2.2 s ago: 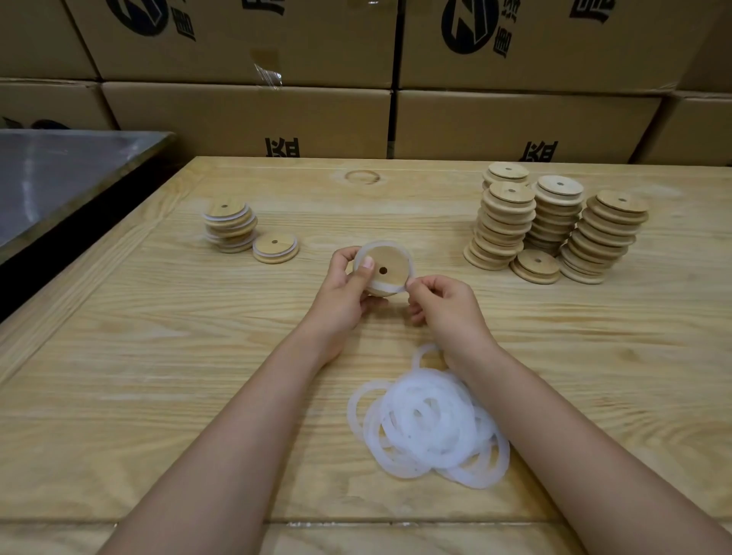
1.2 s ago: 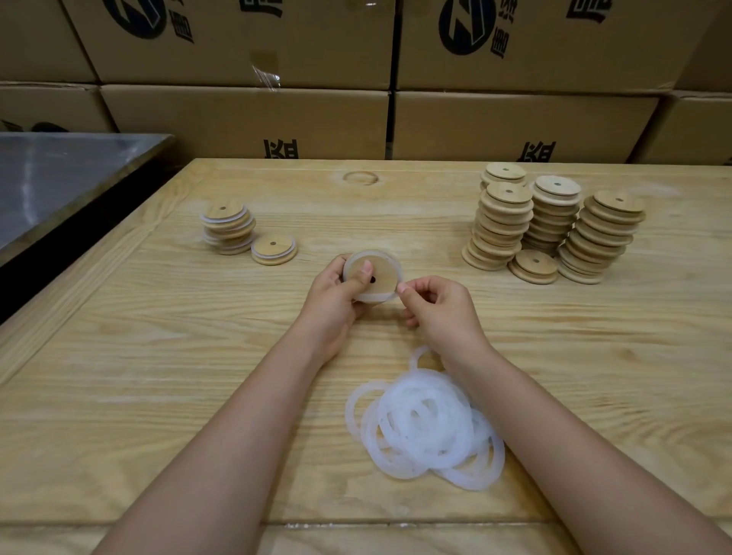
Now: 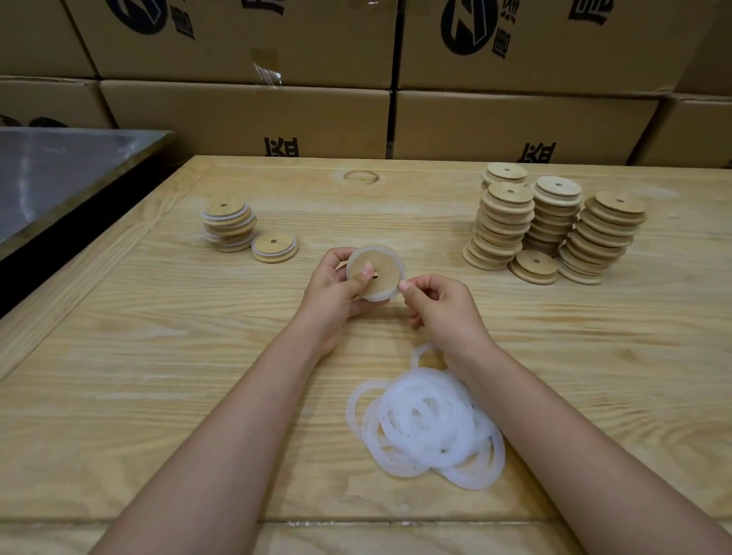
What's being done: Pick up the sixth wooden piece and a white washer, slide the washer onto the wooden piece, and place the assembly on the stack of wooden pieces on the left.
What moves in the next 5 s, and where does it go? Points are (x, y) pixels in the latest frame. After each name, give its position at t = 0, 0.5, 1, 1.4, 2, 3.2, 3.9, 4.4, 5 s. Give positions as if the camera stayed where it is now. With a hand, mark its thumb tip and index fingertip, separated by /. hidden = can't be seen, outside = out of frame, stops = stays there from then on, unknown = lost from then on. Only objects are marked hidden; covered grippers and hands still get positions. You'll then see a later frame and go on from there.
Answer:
round wooden disc with hole: (375, 275) (377, 274) (370, 270) (367, 279) (375, 289) stops
white translucent washer: (375, 272) (377, 274) (373, 272) (368, 283) (375, 289) (374, 291) (375, 291) (373, 293) (378, 285)
left hand: (372, 266)/(365, 257) (374, 269)/(364, 261) (366, 262)/(375, 263) (362, 270)/(377, 261) (367, 275)/(390, 296) (362, 277)/(393, 283) (362, 278)/(388, 284) (364, 279)/(381, 289) (369, 264)/(396, 281)
right hand: (399, 280)/(399, 291) (396, 286)/(401, 297) (406, 277)/(405, 282) (394, 283)/(391, 277) (410, 281)/(402, 280) (414, 285)/(409, 285) (411, 283)/(407, 282) (398, 284)/(394, 289) (410, 280)/(406, 282)

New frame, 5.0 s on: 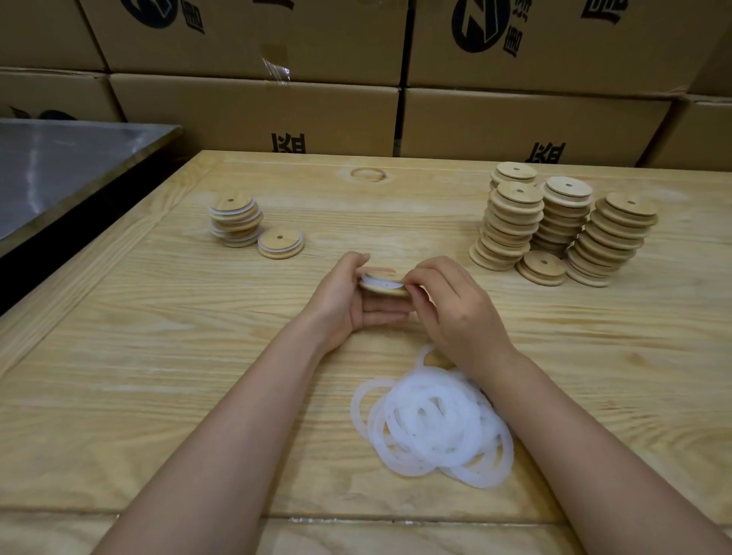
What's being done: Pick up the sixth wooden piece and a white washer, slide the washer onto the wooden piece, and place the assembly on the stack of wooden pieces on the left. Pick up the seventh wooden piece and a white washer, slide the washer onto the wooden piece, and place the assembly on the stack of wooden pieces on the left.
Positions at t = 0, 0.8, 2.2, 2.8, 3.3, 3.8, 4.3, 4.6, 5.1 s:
round wooden disc with hole: (384, 285) (395, 284) (407, 275) (395, 280) (397, 280) (279, 235) stops
white translucent washer: (384, 283) (395, 280) (402, 273) (395, 280) (397, 275) (279, 238) stops
left hand: (376, 262)/(402, 279) (408, 289)/(411, 280) (410, 302)/(411, 256) (388, 295)/(419, 261) (391, 293)/(389, 260) (285, 241)/(270, 244) (275, 230)/(263, 240) (274, 228)/(265, 246) (305, 260)/(310, 273)
right hand: (417, 279)/(413, 280) (429, 274)/(418, 277) (400, 304)/(409, 246) (418, 281)/(417, 281) (414, 284)/(417, 275) (421, 273)/(417, 268) (422, 276)/(414, 274) (423, 275)/(413, 275) (497, 253)/(496, 245)

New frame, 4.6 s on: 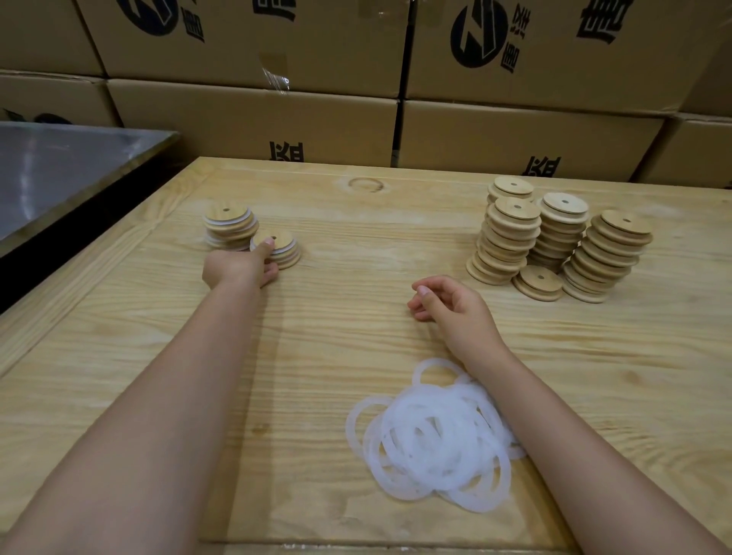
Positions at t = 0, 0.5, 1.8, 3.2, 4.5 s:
round wooden disc with hole: (539, 281) (539, 281) (395, 319) (399, 305) (399, 309)
white translucent washer: (439, 378) (439, 378) (439, 378) (407, 308) (400, 308)
left hand: (271, 239)/(261, 256) (302, 272)/(306, 286) (387, 306)/(391, 298) (387, 302)/(393, 283) (389, 299)/(402, 291)
right hand: (420, 289)/(411, 289) (495, 269)/(493, 260) (378, 345)/(389, 289) (415, 288)/(420, 287) (416, 292)/(415, 290)

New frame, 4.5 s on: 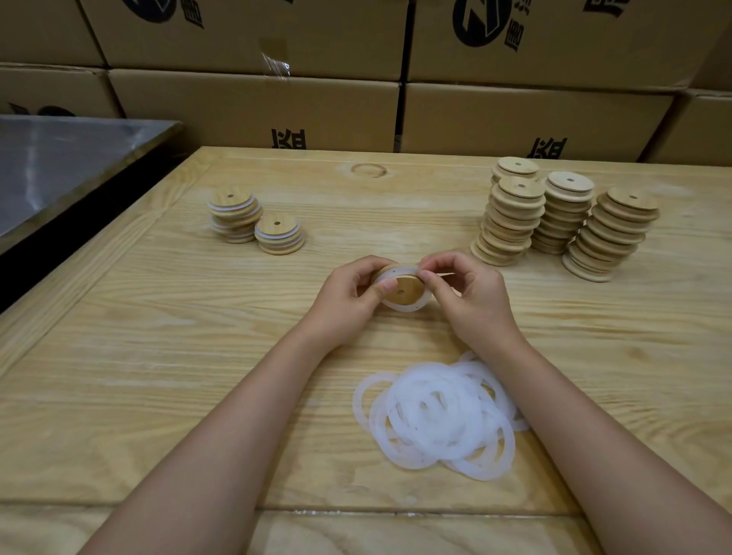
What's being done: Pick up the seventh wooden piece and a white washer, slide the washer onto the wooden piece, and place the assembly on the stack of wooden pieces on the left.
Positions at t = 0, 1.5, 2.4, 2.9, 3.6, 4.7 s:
round wooden disc with hole: (403, 287) (389, 271) (380, 277) (373, 288) (372, 283) (395, 292)
white translucent washer: (404, 287) (390, 268) (381, 274) (374, 281) (374, 276) (395, 283)
left hand: (393, 279)/(406, 271) (370, 257)/(386, 256) (370, 260)/(381, 249) (372, 277)/(384, 267) (375, 268)/(397, 269) (381, 281)/(390, 279)
right hand: (420, 272)/(419, 269) (409, 277)/(413, 281) (407, 277)/(405, 273) (407, 277)/(404, 280) (397, 288)/(394, 273) (405, 296)/(404, 278)

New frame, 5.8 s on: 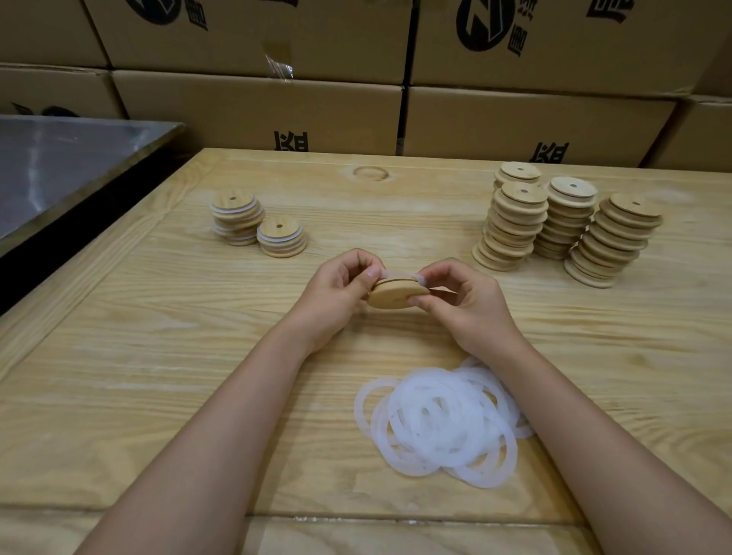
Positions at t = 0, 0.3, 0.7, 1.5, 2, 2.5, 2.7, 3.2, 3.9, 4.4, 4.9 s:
round wooden disc with hole: (397, 293) (400, 289) (400, 284) (405, 290) (400, 296) (400, 291) (403, 288) (405, 287) (412, 274) (408, 283) (394, 282)
left hand: (377, 268)/(382, 276) (377, 263)/(383, 271) (381, 256)/(383, 262) (383, 272)/(386, 274) (383, 282)/(395, 277) (378, 270)/(386, 274) (377, 269)/(383, 275) (381, 273)/(388, 278) (394, 268)/(399, 252) (385, 284)/(397, 258) (393, 288)/(400, 267)
right hand: (409, 300)/(418, 284) (410, 295)/(421, 277) (410, 289)/(423, 268) (416, 289)/(418, 273) (413, 296)/(414, 282) (413, 291)/(412, 280) (416, 289)/(414, 277) (420, 288)/(418, 275) (417, 281)/(421, 287) (434, 271)/(430, 262) (419, 277)/(409, 261)

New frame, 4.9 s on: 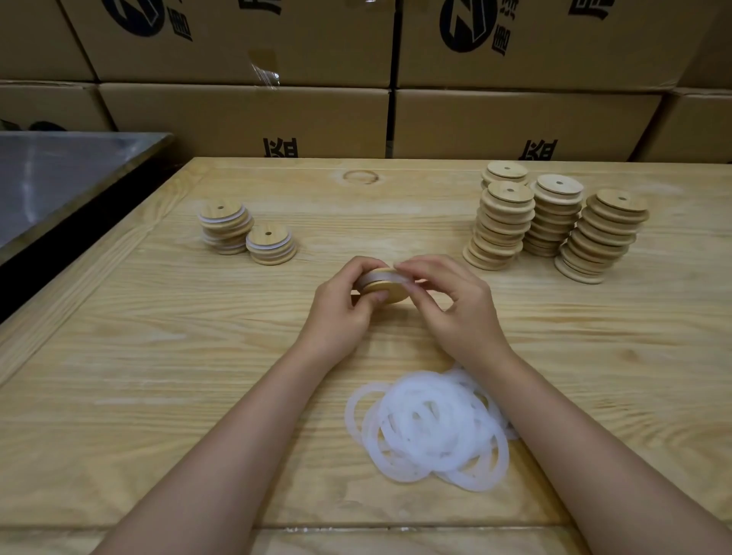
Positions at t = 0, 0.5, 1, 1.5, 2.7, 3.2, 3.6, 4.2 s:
round wooden disc with hole: (383, 286) (391, 290) (410, 277) (407, 276) (418, 264) (416, 263) (415, 270) (403, 276)
white translucent washer: (384, 279) (391, 286) (409, 266) (406, 265) (415, 253) (412, 252) (412, 258) (403, 264)
left hand: (382, 292)/(388, 271) (392, 299)/(392, 274) (375, 279)/(384, 269) (379, 279)/(379, 279) (391, 271)/(390, 269) (391, 277)/(392, 277) (382, 276)/(386, 273) (382, 273)/(373, 267)
right hand: (407, 281)/(396, 264) (400, 290)/(398, 277) (422, 273)/(422, 255) (422, 274)/(423, 256) (438, 268)/(434, 250) (436, 268)/(428, 253) (436, 270)/(433, 255) (418, 279)/(422, 259)

